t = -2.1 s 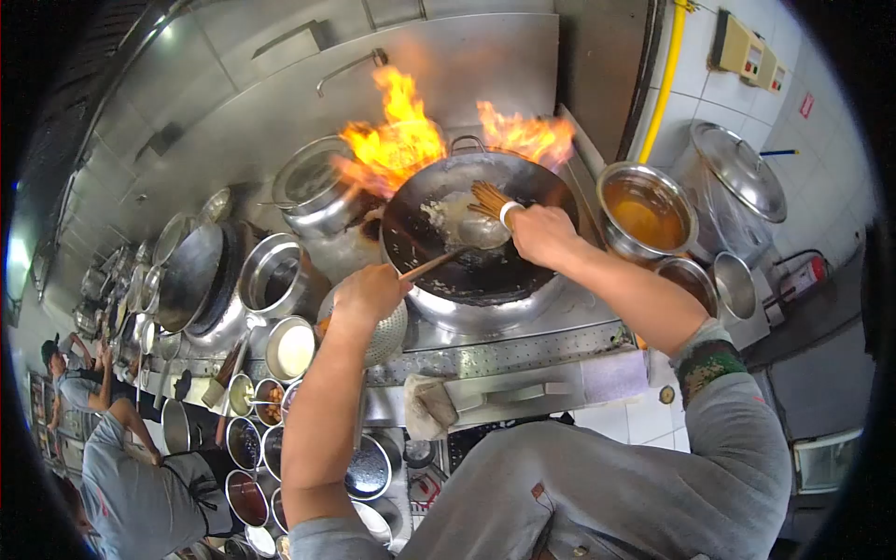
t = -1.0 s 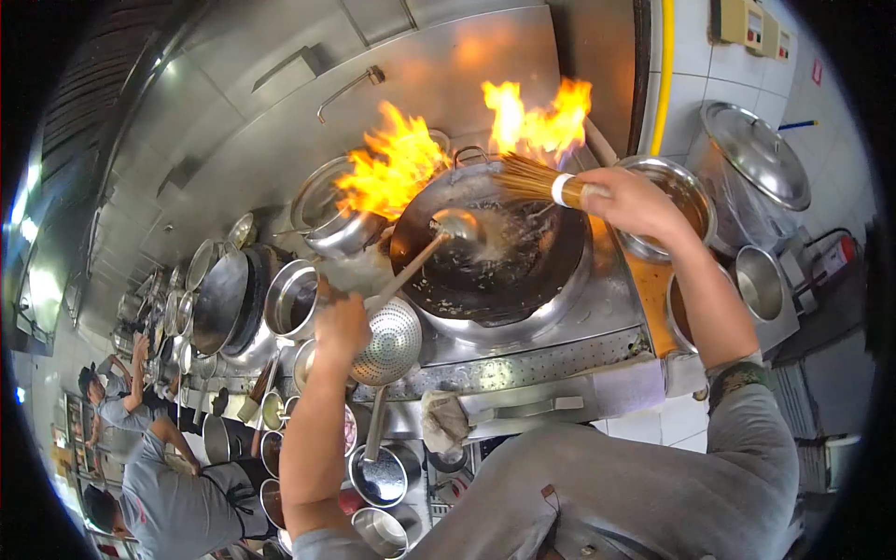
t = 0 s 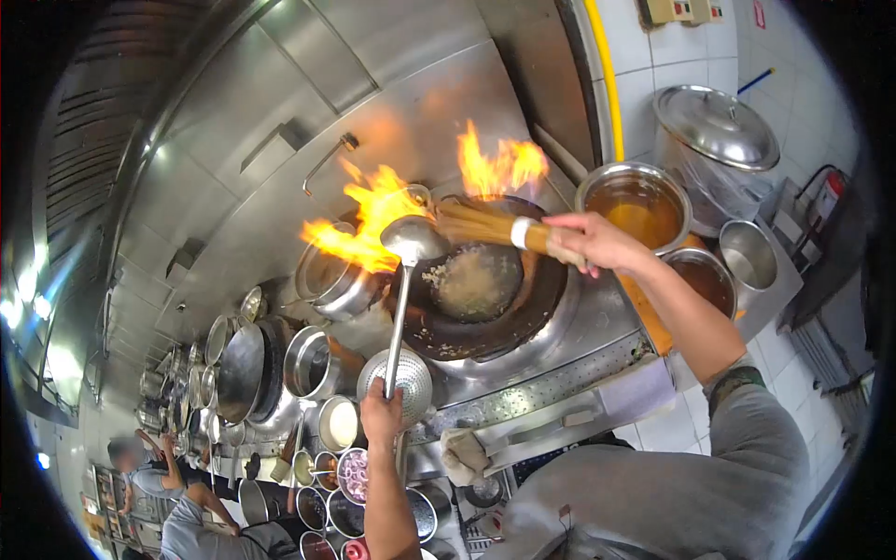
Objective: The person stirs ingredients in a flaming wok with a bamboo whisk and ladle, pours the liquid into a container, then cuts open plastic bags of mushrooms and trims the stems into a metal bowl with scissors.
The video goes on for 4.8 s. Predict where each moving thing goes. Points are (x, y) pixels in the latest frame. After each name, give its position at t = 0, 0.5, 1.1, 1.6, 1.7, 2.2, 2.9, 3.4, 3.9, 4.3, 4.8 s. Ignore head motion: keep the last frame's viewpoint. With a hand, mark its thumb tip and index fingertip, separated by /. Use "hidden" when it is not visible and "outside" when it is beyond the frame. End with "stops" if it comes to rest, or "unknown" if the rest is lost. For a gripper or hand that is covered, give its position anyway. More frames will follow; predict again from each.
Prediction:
long steel ladle with wooden grip: (403, 294) (410, 295) (398, 319) (425, 342) (431, 333) (459, 336) (515, 292) (614, 217) (634, 199) stops
bamboo wok whisk: (507, 230) (479, 251) (513, 236) (481, 237) (520, 253) (511, 199) (607, 205) (543, 294) (537, 260) (510, 280) (486, 325)
left hand: (399, 391)/(387, 390) (388, 384)/(379, 376) (384, 413)/(374, 410) (407, 428)/(397, 413) (414, 424)/(403, 409) (451, 404)/(460, 404) (554, 349)/(546, 347) (667, 250)/(654, 244) (525, 343)/(506, 345) (526, 335)/(512, 337) (523, 343)/(512, 348)
right hand: (555, 237)/(545, 224) (538, 261)/(518, 234) (559, 243)/(552, 229) (518, 217)/(520, 233) (537, 228)/(541, 239) (571, 204)/(563, 191) (660, 221)/(652, 218) (593, 275)/(581, 257) (552, 213)/(535, 209) (538, 245)/(520, 241) (514, 305)/(501, 299)

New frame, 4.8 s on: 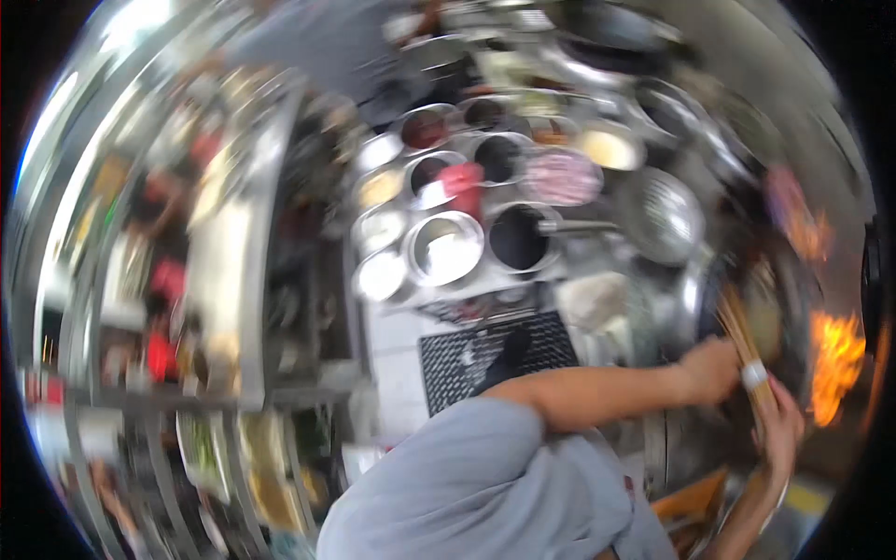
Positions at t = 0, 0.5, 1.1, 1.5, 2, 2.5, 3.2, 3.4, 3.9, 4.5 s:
bamboo wok whisk: (748, 357) (772, 334) (776, 304) (749, 307) (779, 414) (786, 328) (781, 310) (772, 317) (772, 284) (764, 317)
left hand: (726, 397)/(720, 381) (729, 393)/(729, 380) (725, 394)/(724, 382) (725, 393)/(723, 375) (722, 400)/(721, 383) (723, 396)/(726, 381) (716, 400)/(726, 376) (715, 401)/(725, 379) (701, 388)/(728, 350) (617, 304)/(604, 270)
right hand: (763, 395)/(765, 377) (767, 370)/(776, 356) (774, 327)/(774, 328) (765, 344)/(766, 333) (791, 387)/(797, 370) (779, 371)/(791, 351) (782, 344)/(791, 325) (783, 353)/(790, 333) (776, 316)/(776, 307) (772, 341)/(776, 331)

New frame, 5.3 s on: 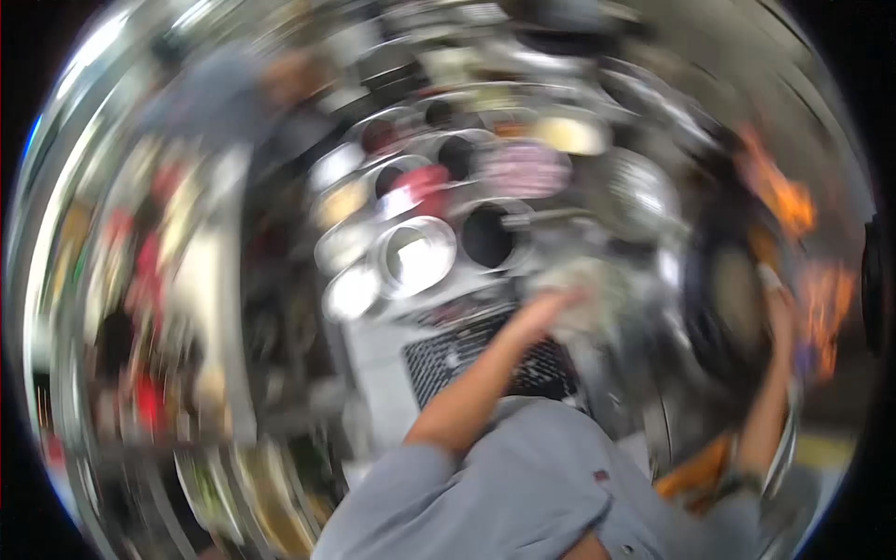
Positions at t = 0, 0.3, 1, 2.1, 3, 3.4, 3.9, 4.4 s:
bamboo wok whisk: (767, 269) (781, 330) (779, 318) (779, 287) (712, 461) (696, 453) (681, 459) (679, 451)
large black wok: (739, 291) (739, 291) (739, 289) (734, 285) (709, 132) (719, 83) (759, 82) (725, 115)
off-white cloth: (585, 294) (632, 315) (689, 329) (686, 331) (688, 166) (716, 107) (772, 124) (706, 122)
left hand: (578, 291)/(586, 299) (635, 278)/(649, 303) (716, 304)/(715, 321) (709, 319)/(712, 332) (704, 152)/(706, 156) (729, 97)/(713, 87) (782, 125)/(769, 103) (728, 103)/(728, 107)
right hand: (768, 284)/(766, 283) (803, 362)/(806, 349) (795, 347)/(798, 345) (796, 323)/(795, 321) (696, 508)/(709, 502) (680, 496)/(692, 493) (659, 494)/(670, 496) (655, 484)/(670, 489)

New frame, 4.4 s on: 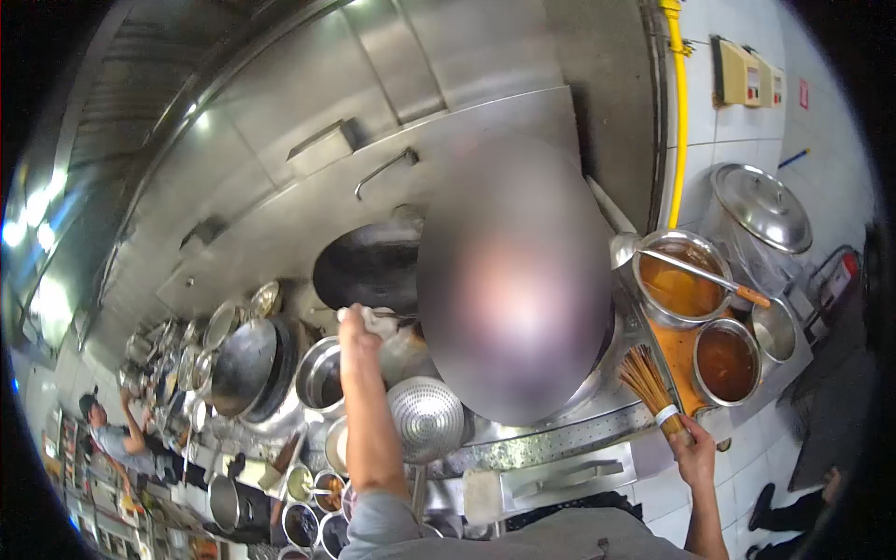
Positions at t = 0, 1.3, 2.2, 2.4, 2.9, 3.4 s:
large black wok: (375, 269) (520, 311) (520, 311) hidden hidden hidden
off-white cloth: (372, 323) (478, 479) (480, 475) (480, 475) hidden hidden
left hand: (358, 302)/(363, 299) (496, 486)/(474, 489) outside outside outside outside
right hand: (673, 439)/(684, 417) (563, 518)/(546, 495) (575, 507)/(556, 493) (583, 510)/(575, 501) unknown

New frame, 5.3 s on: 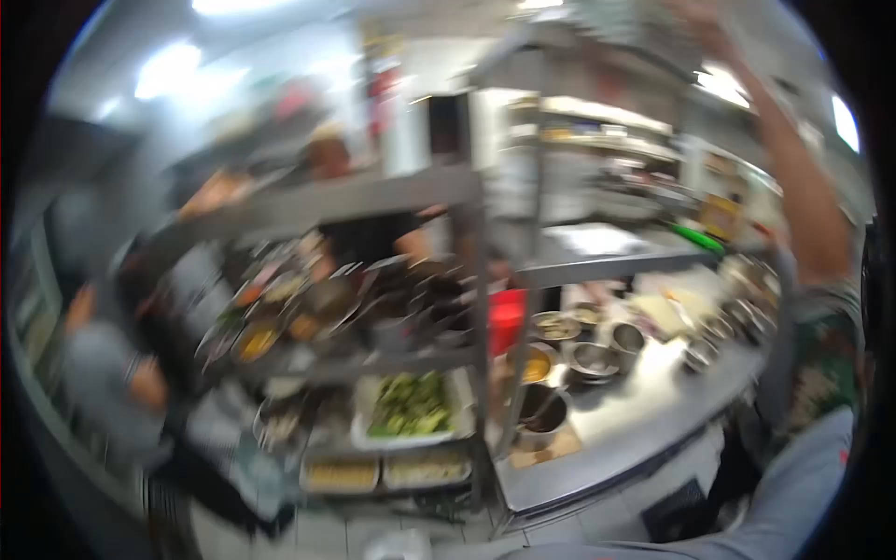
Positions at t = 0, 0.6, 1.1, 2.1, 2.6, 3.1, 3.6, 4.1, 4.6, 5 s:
white plastic basket of mushrooms: (593, 20) (593, 20) (593, 20) (812, 288) (688, 423) (661, 426) (663, 405) stops
black-handled scissors: hidden hidden hidden hidden (670, 440) (670, 440) (670, 440) (678, 415) (674, 419) (672, 420)
small steel bowl: (594, 361) (594, 361) (594, 361) (594, 361) (594, 361) (594, 361) (588, 360) (589, 361) (591, 347) (572, 347)

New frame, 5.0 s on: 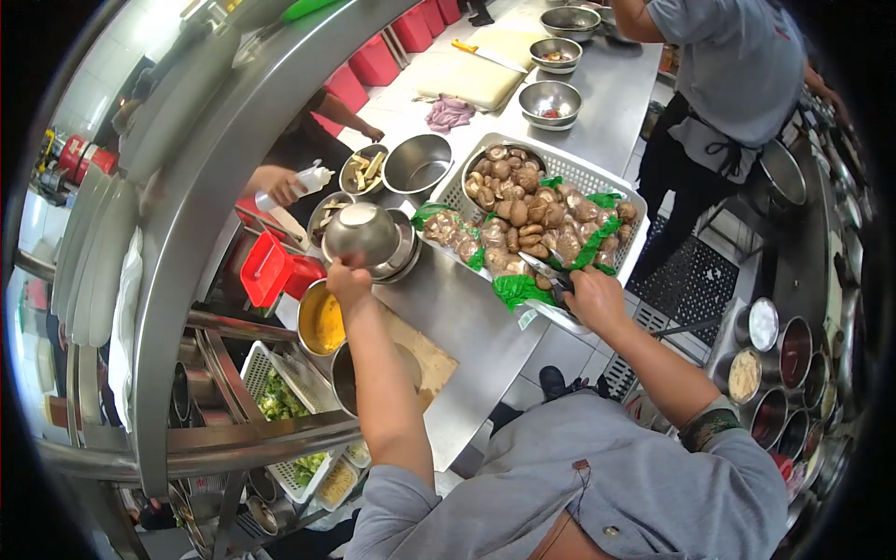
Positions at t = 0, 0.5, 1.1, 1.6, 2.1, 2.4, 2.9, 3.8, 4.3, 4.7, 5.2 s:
black-handled scissors: (552, 276) (575, 276) (630, 275) (639, 294) (562, 385) (541, 371) (529, 356) (512, 355) (529, 343) (518, 359) (509, 348)
small steel bowl: (361, 235) (438, 304) (444, 310) stops
green and clear mushroom bag: (510, 274) (510, 274) (519, 263) (534, 268) (532, 277) (532, 271) (533, 271) (519, 270) (513, 270) stops
left hand: (343, 253)/(346, 252) (447, 323)/(443, 320) (513, 259)/(512, 268) (485, 257)/(486, 254) (496, 296)/(496, 292) (496, 298)/(497, 298) (504, 304)/(503, 312) (483, 296)/(482, 309) (490, 289)/(487, 299) (476, 290)/(472, 298) (478, 296)/(477, 306)
right hand: (567, 296)/(579, 288) (579, 289)/(585, 284) (615, 286)/(621, 284) (624, 312)/(627, 306) (559, 393)/(562, 403) (538, 369)/(540, 383) (532, 334)/(522, 363) (517, 341)/(511, 370) (520, 326)/(512, 358) (518, 346)/(511, 377) (505, 330)/(507, 362)

